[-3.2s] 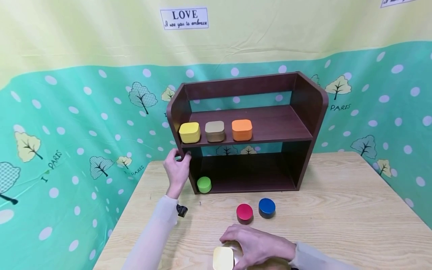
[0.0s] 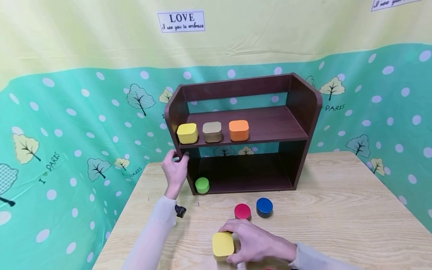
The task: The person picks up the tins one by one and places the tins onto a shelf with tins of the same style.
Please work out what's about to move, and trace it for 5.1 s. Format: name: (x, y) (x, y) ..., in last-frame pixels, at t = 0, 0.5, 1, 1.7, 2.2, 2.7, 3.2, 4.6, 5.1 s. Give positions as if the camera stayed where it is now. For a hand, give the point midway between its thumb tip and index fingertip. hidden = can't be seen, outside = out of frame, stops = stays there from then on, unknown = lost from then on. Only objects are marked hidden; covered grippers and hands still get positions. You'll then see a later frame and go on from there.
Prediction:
yellow square tin: (223, 245) (230, 227) (237, 214) (249, 193) (255, 177) (263, 157) (266, 140) (267, 127) (267, 127)
right hand: (220, 250) (225, 231) (234, 218) (246, 197) (253, 179) (260, 157) (265, 141) (265, 125) (266, 126)

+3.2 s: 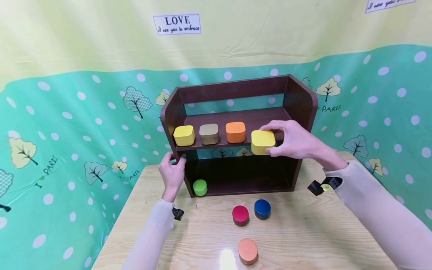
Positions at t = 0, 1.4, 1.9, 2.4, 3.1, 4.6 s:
yellow square tin: (263, 142) (264, 128) stops
right hand: (261, 142) (262, 127) (262, 127) (265, 127) (279, 142) (275, 187)

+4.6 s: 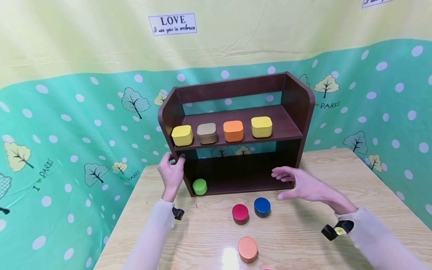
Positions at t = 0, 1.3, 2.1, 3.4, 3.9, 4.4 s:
blue round tin: (262, 207) (262, 207) (262, 207) (261, 206) (256, 199) (242, 190)
right hand: (273, 185) (267, 197) (262, 204) (256, 210) (251, 201) (237, 192)

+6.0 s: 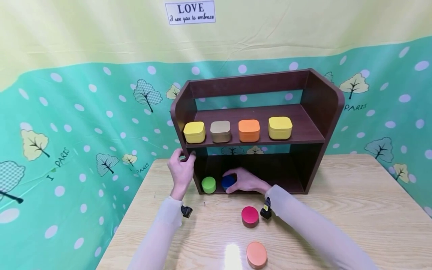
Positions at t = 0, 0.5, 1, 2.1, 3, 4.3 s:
right hand: (222, 185) (221, 186) (222, 186) (242, 188) (250, 198) (253, 211)

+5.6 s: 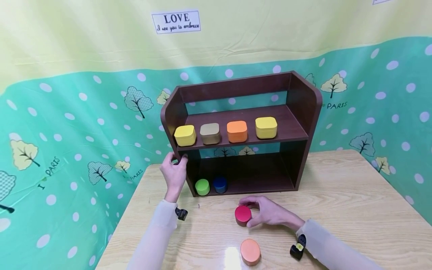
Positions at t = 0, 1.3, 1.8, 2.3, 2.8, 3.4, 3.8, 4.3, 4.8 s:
red round tin: (243, 215) (243, 215) (243, 215) (243, 214) (243, 210) (242, 204) (242, 199) (242, 194) (241, 189)
right hand: (241, 215) (237, 218) (237, 219) (236, 218) (237, 213) (236, 206) (236, 202) (236, 197) (235, 191)

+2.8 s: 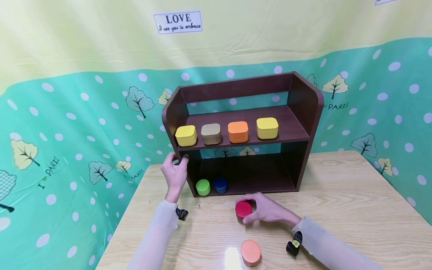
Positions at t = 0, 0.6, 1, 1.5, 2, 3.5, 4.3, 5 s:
red round tin: (244, 211) (243, 204) (243, 200) (243, 195) (242, 189) (239, 183) stops
right hand: (237, 214) (237, 207) (237, 202) (237, 197) (236, 191) (234, 185) (239, 185) (255, 194)

